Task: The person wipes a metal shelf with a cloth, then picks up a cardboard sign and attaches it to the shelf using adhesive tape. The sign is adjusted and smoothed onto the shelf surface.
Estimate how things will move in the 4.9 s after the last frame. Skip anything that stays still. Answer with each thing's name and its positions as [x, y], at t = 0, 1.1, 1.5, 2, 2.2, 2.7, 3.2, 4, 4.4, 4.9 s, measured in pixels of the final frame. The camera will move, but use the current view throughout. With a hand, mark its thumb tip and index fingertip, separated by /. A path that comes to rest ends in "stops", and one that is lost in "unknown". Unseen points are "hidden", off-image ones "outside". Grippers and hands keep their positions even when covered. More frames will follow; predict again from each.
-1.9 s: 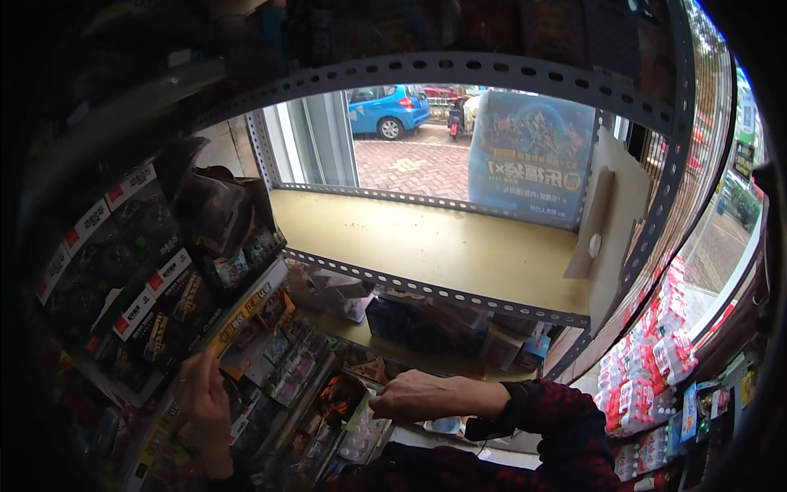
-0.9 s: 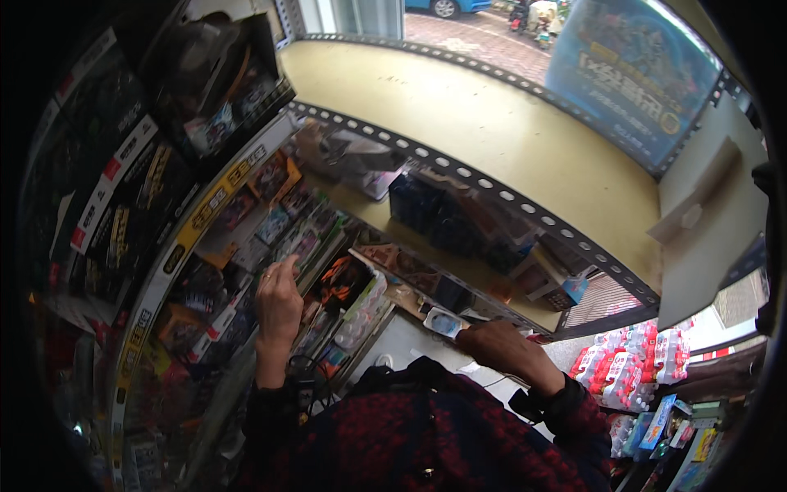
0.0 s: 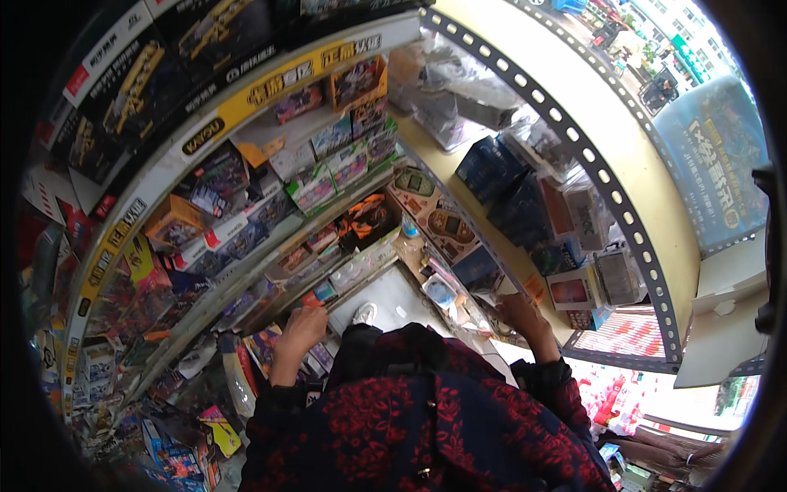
left hand: [319, 320]/[319, 321] [340, 417]/[340, 420] [338, 420]/[337, 420] [309, 355]/[308, 349] [318, 322]/[314, 317] [441, 274]/[455, 256] [571, 241]/[606, 238] [585, 228]/[605, 218] [570, 204]/[588, 192] [544, 179]/[579, 179]
right hand: [498, 307]/[501, 309] [478, 318]/[479, 316] [472, 320]/[473, 318] [493, 327]/[494, 324] [499, 340]/[500, 338] [516, 351]/[516, 350] [571, 329]/[582, 313] [589, 270]/[617, 257] [606, 274]/[617, 272] [588, 330]/[606, 317]

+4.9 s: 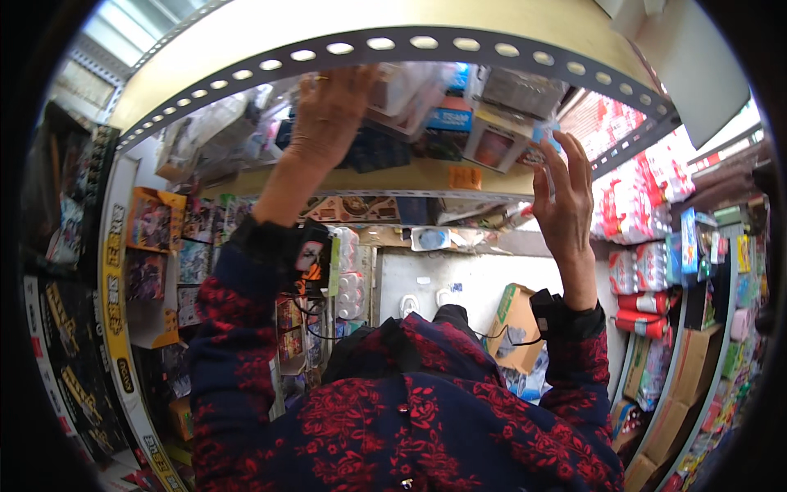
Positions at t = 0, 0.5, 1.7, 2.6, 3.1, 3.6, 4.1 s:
light gray-blue towel: outside outside outside outside outside outside [500, 472]
left hand: [350, 99]/[372, 63] [348, 124]/[353, 61] [463, 368]/[457, 375] [481, 465]/[483, 464] [433, 482]/[432, 488] outside [490, 489]/outside
right hand: [542, 172]/[545, 144] [580, 285]/[583, 284] [516, 259]/[520, 257] [453, 322]/[446, 317] [451, 301]/[443, 299] [448, 323]/[445, 314] [456, 367]/[452, 376]

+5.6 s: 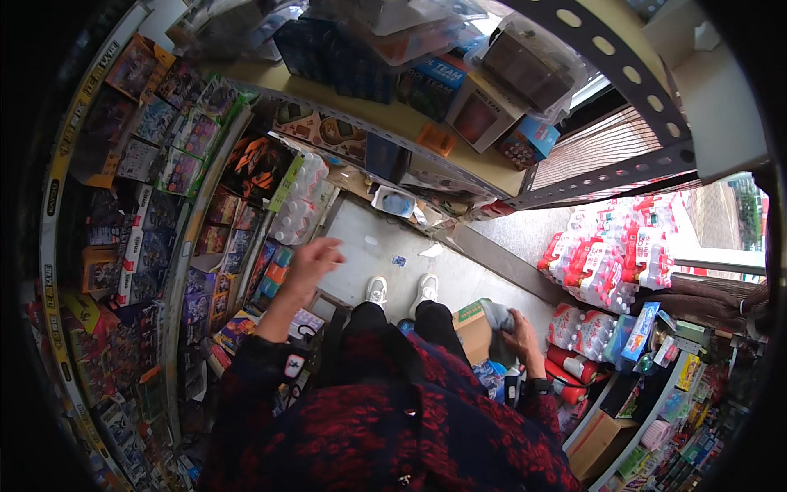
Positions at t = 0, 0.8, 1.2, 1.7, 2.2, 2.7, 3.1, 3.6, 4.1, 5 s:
dark gray cloth: [445, 341] [445, 341] [445, 341] [445, 341] [445, 341] [445, 341] [445, 341] [445, 341] [442, 343] [462, 345]
light gray-blue towel: [497, 320] [383, 302] [376, 304] [379, 301] [344, 305] [342, 316] [349, 299] [382, 330] [415, 352] [431, 368]
left hand: [337, 255]/[342, 247] [377, 298]/[359, 293] [371, 303]/[356, 298] [373, 299]/[357, 294] [335, 297]/[313, 296] [337, 306]/[308, 289] [354, 289]/[333, 265] [384, 321]/[363, 306] [418, 352]/[394, 337] [436, 372]/[410, 356]
right hand: [500, 330]/[509, 307] [400, 218]/[403, 220] [399, 204]/[397, 204] [414, 208]/[409, 202] [456, 273]/[455, 271] [500, 364]/[497, 365] [458, 417]/[455, 419] [462, 363]/[460, 364] [446, 348]/[445, 348] [471, 343]/[474, 347]

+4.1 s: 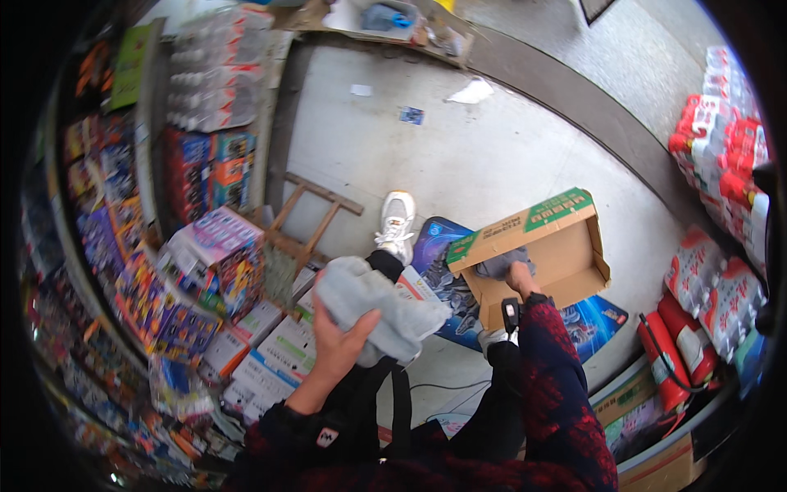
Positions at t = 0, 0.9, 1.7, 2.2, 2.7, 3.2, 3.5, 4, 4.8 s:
dark gray cloth: [502, 264] [526, 286] [632, 364] hidden hidden hidden hidden hidden hidden
light gray-blue towel: [381, 311] [383, 370] [233, 413] hidden hidden hidden hidden hidden hidden
left hand: [376, 317]/[331, 273] [370, 403]/[302, 346] [226, 428]/[219, 437] unknown
right hand: [508, 274]/[508, 272] [546, 278]/[551, 285] [673, 361]/[679, 366] unknown

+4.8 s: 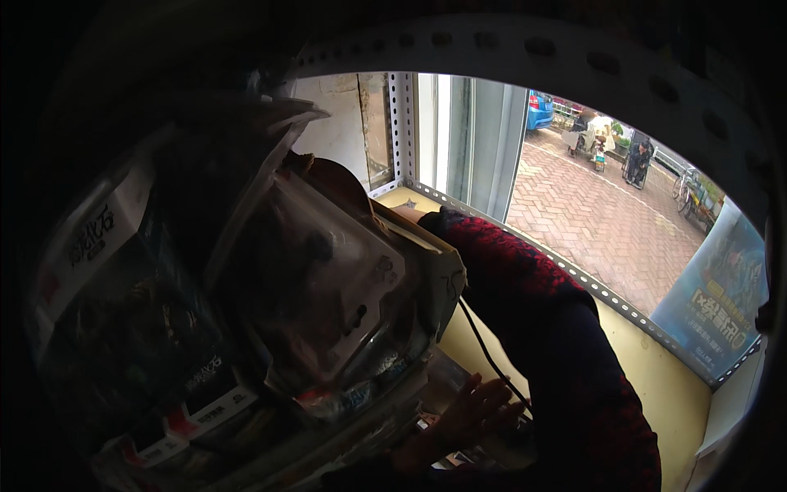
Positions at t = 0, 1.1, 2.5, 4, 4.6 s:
left hand: [508, 413]/[525, 401] [431, 331]/[429, 317] [514, 397]/[510, 371] [508, 388]/[490, 375] [438, 345]/[438, 313]
right hand: [387, 235]/[380, 232] [381, 249]/[370, 244] [416, 193]/[401, 199] [418, 233]/[411, 218] [423, 256]/[408, 243]

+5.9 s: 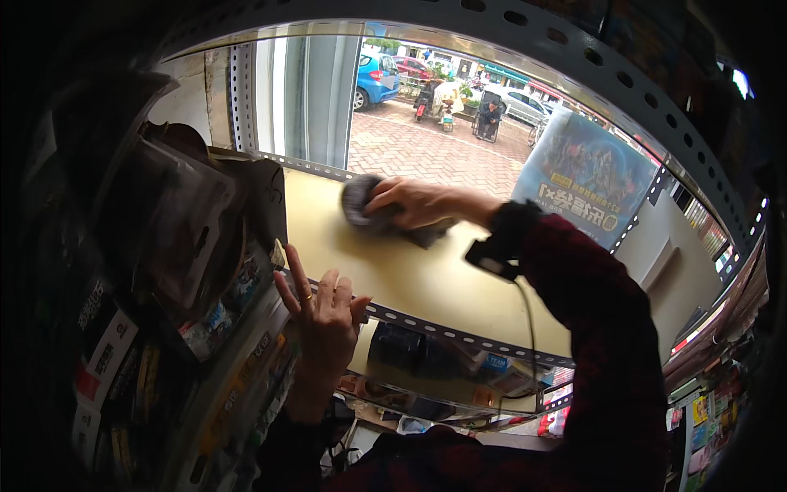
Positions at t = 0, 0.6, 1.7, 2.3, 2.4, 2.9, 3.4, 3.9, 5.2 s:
dark gray cloth: [384, 209] [522, 256] [568, 312] [568, 312] [568, 312] [569, 308] [604, 318] [546, 267] [615, 333]
cardboard advertising sign: [667, 271] [667, 271] [667, 271] [600, 270] [607, 264] [664, 294] [689, 439] [682, 435] [655, 447]
left hand: [371, 293]/[343, 281] [355, 293]/[335, 288] [334, 286]/[329, 279] [523, 339]/[523, 306] [533, 337]/[531, 295] [562, 334]/[538, 274] [596, 328]/[598, 302] [523, 246]/[520, 236] [610, 345]/[608, 329]
right hand: [419, 226]/[394, 220] [539, 269]/[511, 253] [644, 331]/[675, 317] [598, 355]/[616, 338] [604, 358]/[623, 340] [665, 392]/[659, 389] outside outside outside

